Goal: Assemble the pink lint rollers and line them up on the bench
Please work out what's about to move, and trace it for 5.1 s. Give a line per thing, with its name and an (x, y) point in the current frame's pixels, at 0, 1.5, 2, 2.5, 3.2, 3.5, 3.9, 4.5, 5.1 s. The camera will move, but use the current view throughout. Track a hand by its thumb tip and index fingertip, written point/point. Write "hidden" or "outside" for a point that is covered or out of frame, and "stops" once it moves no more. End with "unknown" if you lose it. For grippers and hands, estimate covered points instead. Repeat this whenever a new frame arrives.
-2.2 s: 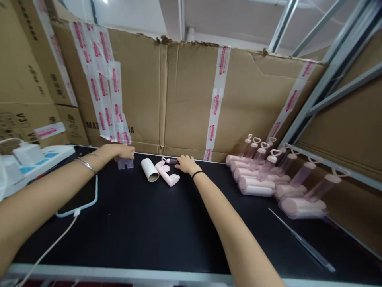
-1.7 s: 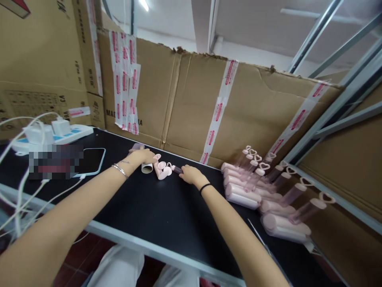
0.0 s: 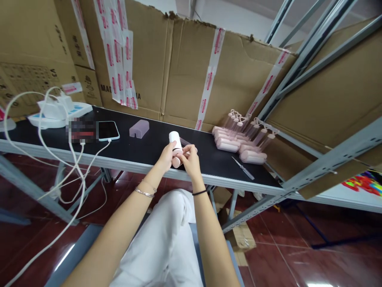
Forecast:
white adhesive roll: (175, 141) (187, 144) (186, 145) (184, 149) (171, 142) (156, 141) (161, 144) (175, 145) (172, 140)
pink roller frame: (179, 157) (181, 157) (180, 156) (179, 157) (184, 154) (186, 150) (185, 148) (187, 141) (182, 140)
pink handle with heart loop: (186, 143) (175, 141) hidden hidden (185, 144) stops
left hand: (176, 141)/(179, 145) (172, 142)/(165, 135) (173, 130)/(170, 140) (172, 136)/(179, 136) (162, 133)/(160, 131) (144, 130)/(150, 132) (165, 139)/(157, 133) (182, 149)/(178, 134) (178, 141)/(176, 139)
right hand: (179, 153)/(183, 150) (188, 149)/(191, 141) (189, 147)/(190, 143) (190, 150)/(189, 146) (197, 146)/(196, 141) (181, 151)/(196, 146) (182, 151)/(196, 142) (186, 150)/(191, 132) (177, 146)/(185, 131)

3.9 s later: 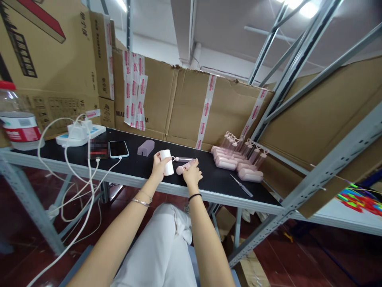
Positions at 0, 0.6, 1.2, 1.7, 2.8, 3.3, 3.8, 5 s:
white adhesive roll: (167, 162) (179, 162) (176, 158) (170, 156) (168, 153) (168, 154) (169, 154) (180, 160)
pink roller frame: (187, 166) (189, 159) (185, 158) (178, 155) (175, 154) (175, 155) (176, 155) (188, 158)
translucent purple roller cover: (146, 147) (146, 147) (146, 147) (146, 147) (146, 147) (146, 147) (146, 147) (171, 158)
left hand: (170, 157)/(163, 152) (185, 166)/(182, 153) (181, 160)/(179, 158) (173, 152)/(174, 160) (171, 150)/(174, 157) (170, 151)/(174, 157) (171, 152)/(176, 157) (172, 163)/(164, 152)
right hand: (185, 169)/(197, 160) (188, 168)/(193, 152) (181, 164)/(187, 151) (179, 162)/(175, 160) (173, 166)/(174, 160) (174, 165)/(173, 159) (174, 165)/(174, 160) (185, 159)/(183, 159)

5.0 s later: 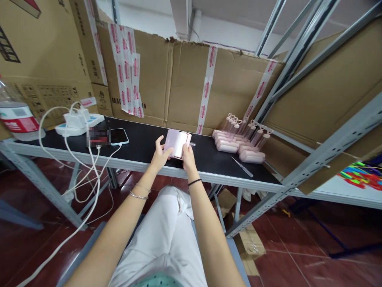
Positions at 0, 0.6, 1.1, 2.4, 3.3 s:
white adhesive roll: (180, 144) (176, 147) (168, 145) stops
pink roller frame: (188, 142) (184, 143) (176, 144) (175, 149) (175, 148)
translucent purple roller cover: (171, 142) (167, 145) (164, 144) (165, 149) (166, 148)
left hand: (172, 147)/(163, 137) (170, 150)/(162, 136) (172, 149)/(161, 136) (173, 146)/(167, 141) (164, 140)/(164, 138)
right hand: (185, 142)/(183, 143) (180, 145)/(177, 142) (177, 142)/(172, 139) (194, 138)/(194, 145) (191, 139)/(187, 146)

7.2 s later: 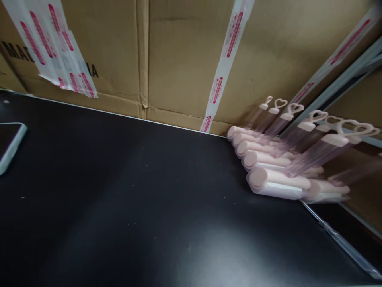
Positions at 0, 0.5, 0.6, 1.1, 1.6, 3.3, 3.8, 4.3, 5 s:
white adhesive roll: (281, 190) (281, 190) (281, 190) (281, 190) (226, 176) (194, 170) (184, 165) (188, 165) (188, 142)
pink roller frame: (279, 178) (279, 178) (279, 178) (279, 178) (224, 159) (194, 154) (184, 151) (188, 151) (200, 135)
pink handle with heart loop: (316, 151) (316, 151) (316, 151) (316, 151) (281, 97) (205, 121) (194, 118) (197, 120) (244, 133)
translucent purple roller cover: (278, 194) (278, 194) (278, 194) (278, 194) (222, 180) (193, 171) (183, 166) (186, 167) (173, 142)

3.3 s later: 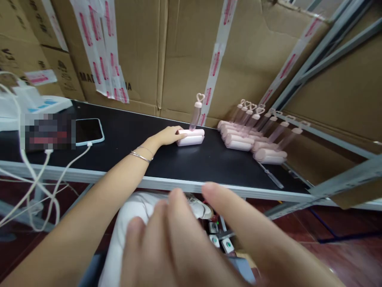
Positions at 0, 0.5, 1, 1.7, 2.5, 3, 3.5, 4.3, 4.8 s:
white adhesive roll: (191, 140) (186, 138) (186, 137) (190, 121) (186, 127) (190, 115) (205, 125) (209, 125) (196, 138)
pink roller frame: (191, 132) (185, 131) (187, 130) (195, 120) (190, 124) (190, 112) (201, 122) (200, 119) (197, 134)
pink handle with heart loop: (196, 113) (190, 112) (191, 112) (218, 118) (202, 109) (190, 99) (191, 103) (194, 100) (190, 127)
translucent purple roller cover: (190, 142) (185, 140) (187, 140) (179, 126) (165, 124) stops
left hand: (184, 135)/(182, 132) (184, 134)/(181, 130) (182, 135)/(179, 132) (175, 132)/(177, 114) (182, 116)/(183, 124) (180, 113)/(183, 120) (193, 121)/(190, 127) (184, 120)/(185, 127) (179, 114)/(185, 118)

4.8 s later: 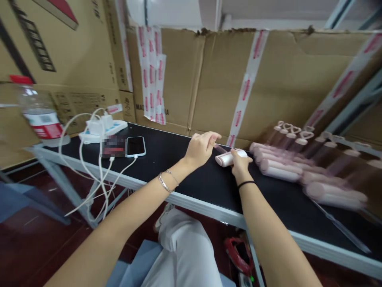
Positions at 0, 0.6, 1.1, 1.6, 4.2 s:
white adhesive roll: (230, 160) (211, 173) (211, 173) (211, 173) hidden
pink roller frame: (229, 155) (219, 158) (219, 158) hidden hidden
pink handle with heart loop: (221, 147) (211, 149) (211, 149) hidden hidden
water bottle with red cap: (41, 117) (27, 112) (0, 88) (180, 155) hidden
left hand: (212, 135)/(217, 139) (61, 107)/(10, 105) (55, 106)/outside (195, 179)/(172, 142) unknown
right hand: (231, 148)/(244, 153) (239, 145)/(246, 144) (213, 113)/(210, 114) unknown

